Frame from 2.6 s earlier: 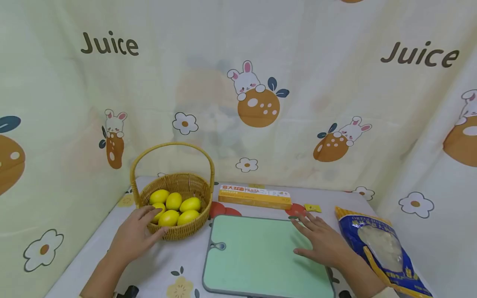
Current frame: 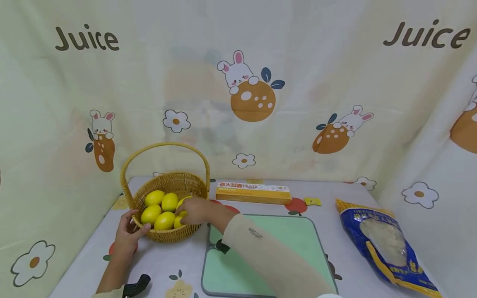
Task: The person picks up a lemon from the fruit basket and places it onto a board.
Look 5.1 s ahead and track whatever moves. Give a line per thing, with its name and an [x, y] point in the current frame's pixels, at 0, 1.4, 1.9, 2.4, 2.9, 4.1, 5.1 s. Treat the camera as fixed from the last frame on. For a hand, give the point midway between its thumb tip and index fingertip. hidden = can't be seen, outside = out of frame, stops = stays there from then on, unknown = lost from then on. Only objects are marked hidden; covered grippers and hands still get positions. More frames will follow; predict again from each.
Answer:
yellow lemon: [180, 220] [184, 206] [190, 206] [200, 213] [211, 219] [222, 226] [224, 232]
right hand: [188, 217] [189, 203] [196, 203] [206, 208] [217, 214] [227, 222] [202, 207]

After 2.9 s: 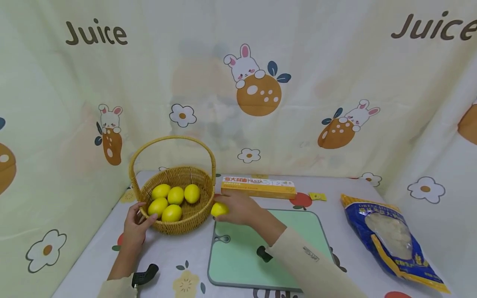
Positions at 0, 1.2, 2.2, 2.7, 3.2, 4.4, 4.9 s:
yellow lemon: [219, 209] [230, 216] [234, 219] stops
yellow lemon: [171, 214] [171, 214] [171, 214] [171, 214] [169, 214] [178, 212] [184, 202]
right hand: [223, 208] [233, 216] [208, 201] [181, 208] [180, 211] [188, 209] [194, 202]

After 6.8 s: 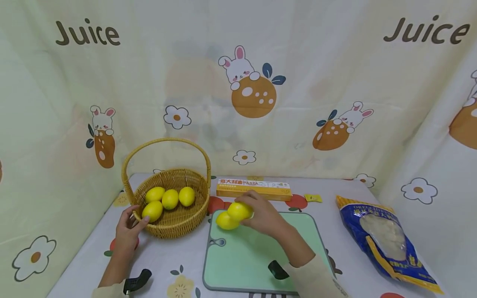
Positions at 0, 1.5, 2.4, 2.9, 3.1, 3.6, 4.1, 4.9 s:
yellow lemon: [240, 211] [262, 220] stops
right hand: [245, 210] [266, 219] [268, 220] [266, 220] [267, 219] [266, 219] [263, 219] [229, 211]

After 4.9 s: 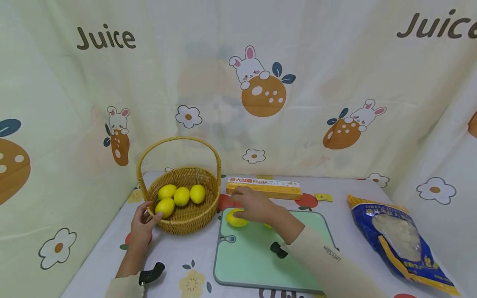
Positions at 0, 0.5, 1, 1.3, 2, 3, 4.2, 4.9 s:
yellow lemon: [165, 208] [165, 208] [165, 208] [165, 208] [165, 208] [166, 212] [184, 204] [200, 199]
right hand: [239, 208] [215, 206] [201, 204] [194, 207] [177, 207] [174, 211] [189, 202] [205, 198]

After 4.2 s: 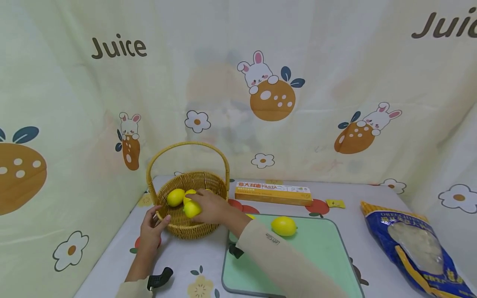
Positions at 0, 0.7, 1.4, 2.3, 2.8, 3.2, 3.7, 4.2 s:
yellow lemon: [192, 209] [208, 203] [235, 204] [269, 207] [281, 209] [291, 209] [307, 210] [318, 219]
right hand: [198, 206] [213, 203] [240, 204] [272, 207] [282, 209] [291, 210] [308, 210] [318, 217]

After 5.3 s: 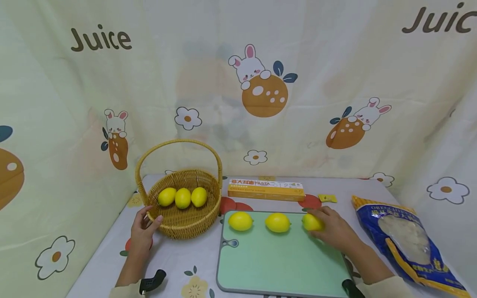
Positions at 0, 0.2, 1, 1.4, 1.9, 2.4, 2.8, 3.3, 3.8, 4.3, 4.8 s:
right hand: [312, 220] [313, 221] [310, 222] [308, 220] [291, 216] [263, 210] [248, 209] [228, 206] [209, 202] [203, 199] [199, 198]

